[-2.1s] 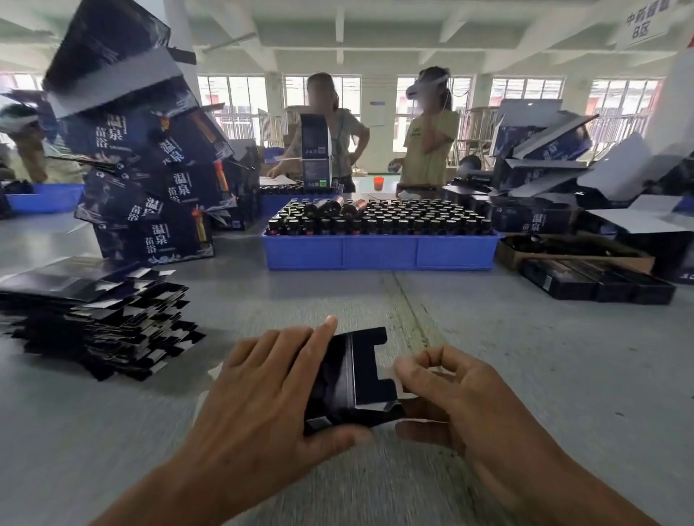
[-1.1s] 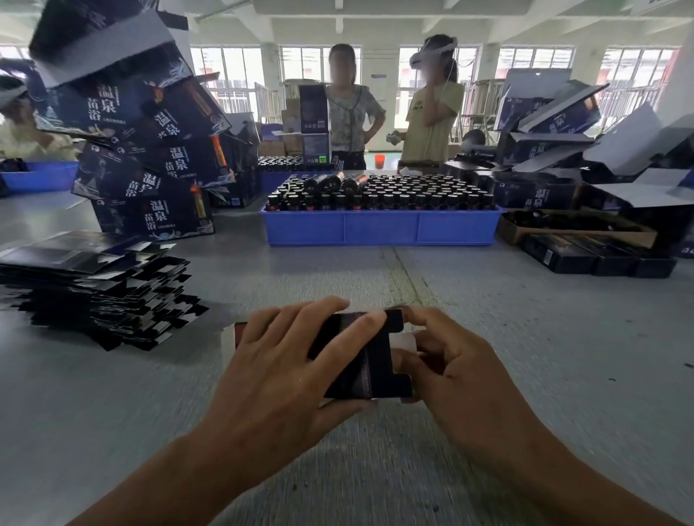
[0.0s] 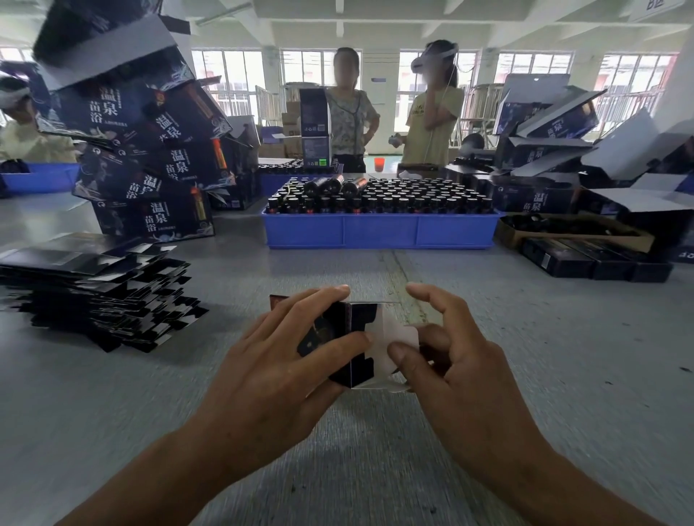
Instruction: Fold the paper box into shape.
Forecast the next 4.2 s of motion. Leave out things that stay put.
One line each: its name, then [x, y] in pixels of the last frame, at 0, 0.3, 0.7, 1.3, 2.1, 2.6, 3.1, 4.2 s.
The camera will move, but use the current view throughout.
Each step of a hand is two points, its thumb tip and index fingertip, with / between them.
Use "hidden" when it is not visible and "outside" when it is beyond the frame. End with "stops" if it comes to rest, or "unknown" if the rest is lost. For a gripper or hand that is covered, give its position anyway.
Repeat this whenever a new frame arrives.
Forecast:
dark navy printed paper box: [334, 343] [336, 342] [336, 342] [326, 336] [332, 336] [341, 343] [348, 346] [333, 338]
left hand: [347, 375]/[359, 329] [337, 382]/[356, 334] [341, 379]/[352, 335] [333, 371]/[351, 320] [340, 369]/[359, 322] [363, 381]/[350, 286] [365, 385]/[358, 294] [362, 400]/[396, 325]
right hand: [388, 348]/[403, 298] [391, 348]/[377, 306] [395, 346]/[376, 308] [364, 398]/[361, 307] [383, 366]/[381, 301] [396, 356]/[381, 322] [394, 356]/[379, 335] [359, 376]/[380, 297]

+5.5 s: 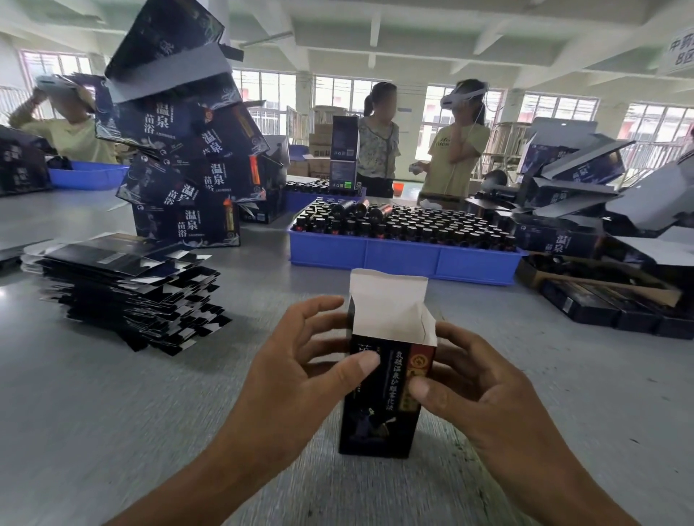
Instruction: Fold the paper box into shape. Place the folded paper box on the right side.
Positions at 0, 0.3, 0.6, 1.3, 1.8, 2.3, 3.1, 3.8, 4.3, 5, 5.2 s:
dark navy printed paper box: [385, 385] [385, 388] [384, 389] [388, 396] [391, 400] [392, 400] [390, 401] [389, 400] [368, 357] hidden hidden
left hand: [372, 368]/[351, 308] [369, 368]/[366, 316] [364, 367]/[373, 327] [368, 359]/[373, 329] [367, 358]/[378, 328] [363, 349]/[361, 303] [359, 350]/[373, 320] [363, 358]/[374, 334] [337, 355]/[325, 308] unknown
right hand: [423, 400]/[430, 328] [417, 397]/[431, 314] [431, 386]/[433, 315] [440, 384]/[432, 356] [453, 359]/[438, 336] [454, 364]/[436, 340] [436, 362]/[431, 329] [438, 357]/[421, 343] [355, 461]/[380, 353] unknown

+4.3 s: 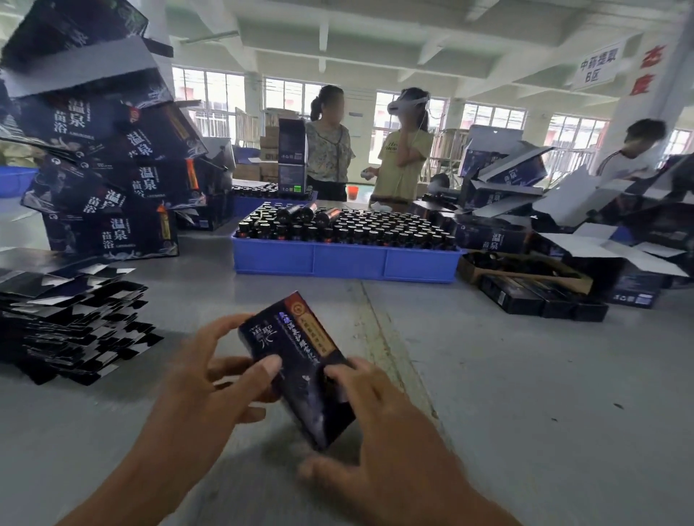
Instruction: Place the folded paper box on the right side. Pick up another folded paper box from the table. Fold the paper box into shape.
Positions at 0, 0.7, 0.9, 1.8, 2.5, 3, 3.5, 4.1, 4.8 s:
dark navy printed paper box: [304, 367] hidden hidden hidden hidden hidden hidden [479, 296] [479, 296]
dark navy printed paper box: [27, 273] [27, 273] [27, 273] [27, 273] [27, 273] hidden hidden hidden [303, 401]

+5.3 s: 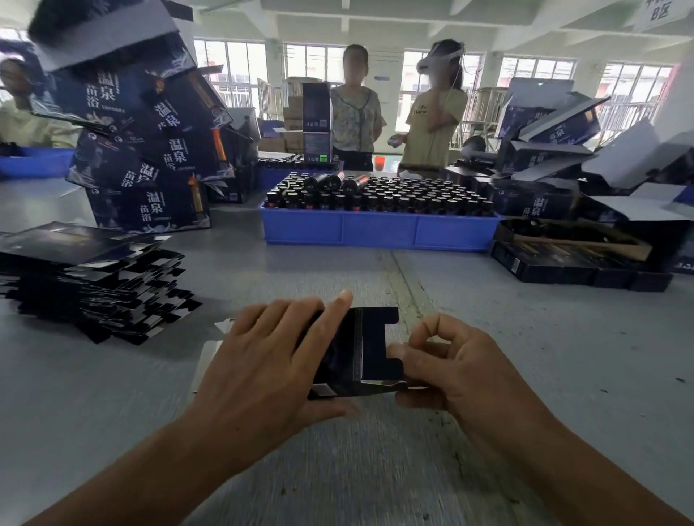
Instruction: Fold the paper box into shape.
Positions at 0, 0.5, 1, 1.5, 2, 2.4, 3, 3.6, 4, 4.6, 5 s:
dark navy printed paper box: [320, 352] [332, 351] [340, 342] [340, 340] [336, 338] [335, 339] [324, 337] [336, 341] [331, 336] [344, 345] [348, 345]
left hand: [359, 412]/[332, 293] [384, 400]/[358, 295] [358, 377]/[380, 319] [347, 375]/[364, 321] [338, 375]/[353, 332] [341, 372]/[348, 329] [328, 368]/[349, 320] [342, 372]/[366, 332] [336, 369]/[358, 325] [362, 391]/[347, 289] [383, 389]/[358, 295]
right hand: [394, 353]/[406, 351] [387, 353]/[379, 321] [396, 344]/[391, 309] [393, 346]/[394, 307] [388, 354]/[396, 293] [393, 350]/[376, 314] [366, 391]/[364, 313] [375, 368]/[376, 316] [388, 352]/[379, 306] [387, 365]/[374, 331] [389, 364]/[374, 321]

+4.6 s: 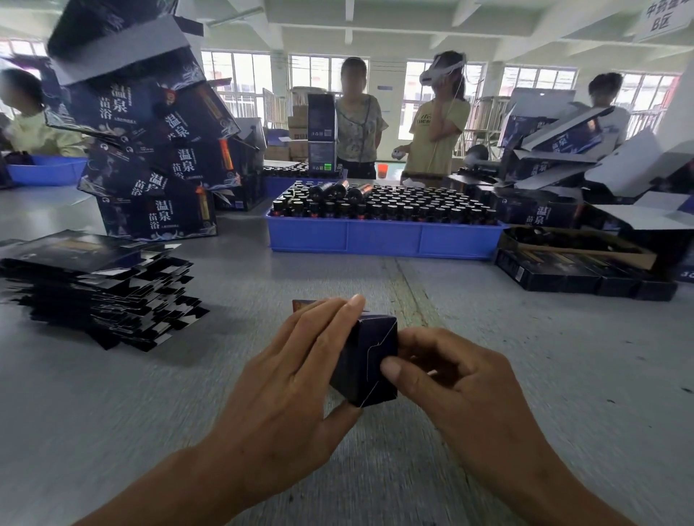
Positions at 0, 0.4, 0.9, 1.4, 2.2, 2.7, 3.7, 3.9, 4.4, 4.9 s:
dark navy printed paper box: [351, 354] [356, 353] [358, 354] [363, 356] [346, 331] [358, 351] [358, 370] [357, 371] [353, 371] [357, 378]
left hand: [369, 399]/[355, 298] [390, 398]/[365, 304] [394, 396]/[370, 307] [401, 398]/[376, 308] [379, 386]/[404, 318] [347, 330]/[342, 291] [337, 342]/[335, 297] [338, 342]/[329, 297] [332, 345]/[339, 300] [330, 336]/[343, 309]
right hand: [394, 374]/[381, 340] [397, 373]/[381, 330] [394, 364]/[381, 344] [390, 358]/[388, 350] [380, 362]/[403, 296] [357, 434]/[366, 374] [398, 377]/[390, 321] [397, 379]/[395, 316] [411, 361]/[410, 291] [416, 344]/[393, 301]

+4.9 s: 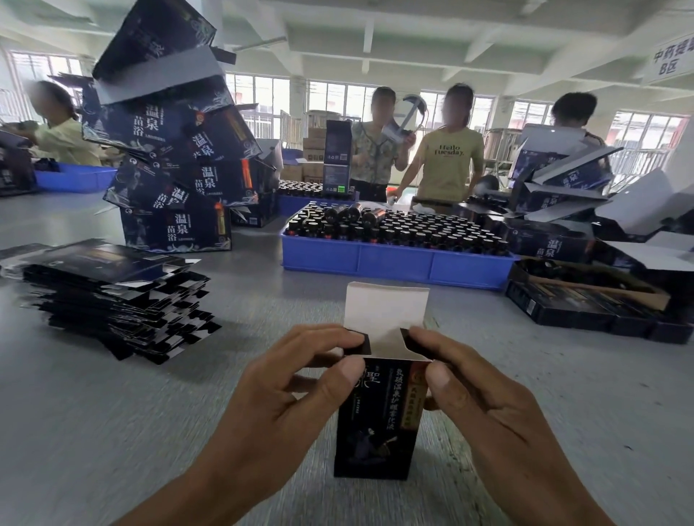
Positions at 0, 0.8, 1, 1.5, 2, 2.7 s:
left hand: [353, 365]/[367, 338] [351, 356]/[369, 341] [357, 359]/[373, 344] [363, 355]/[357, 315] [356, 361]/[370, 334] [362, 367]/[370, 342]
right hand: [439, 379]/[417, 334] [439, 386]/[435, 328] [448, 375]/[434, 339] [450, 373]/[432, 346] [445, 375]/[430, 354] [434, 368]/[430, 358]

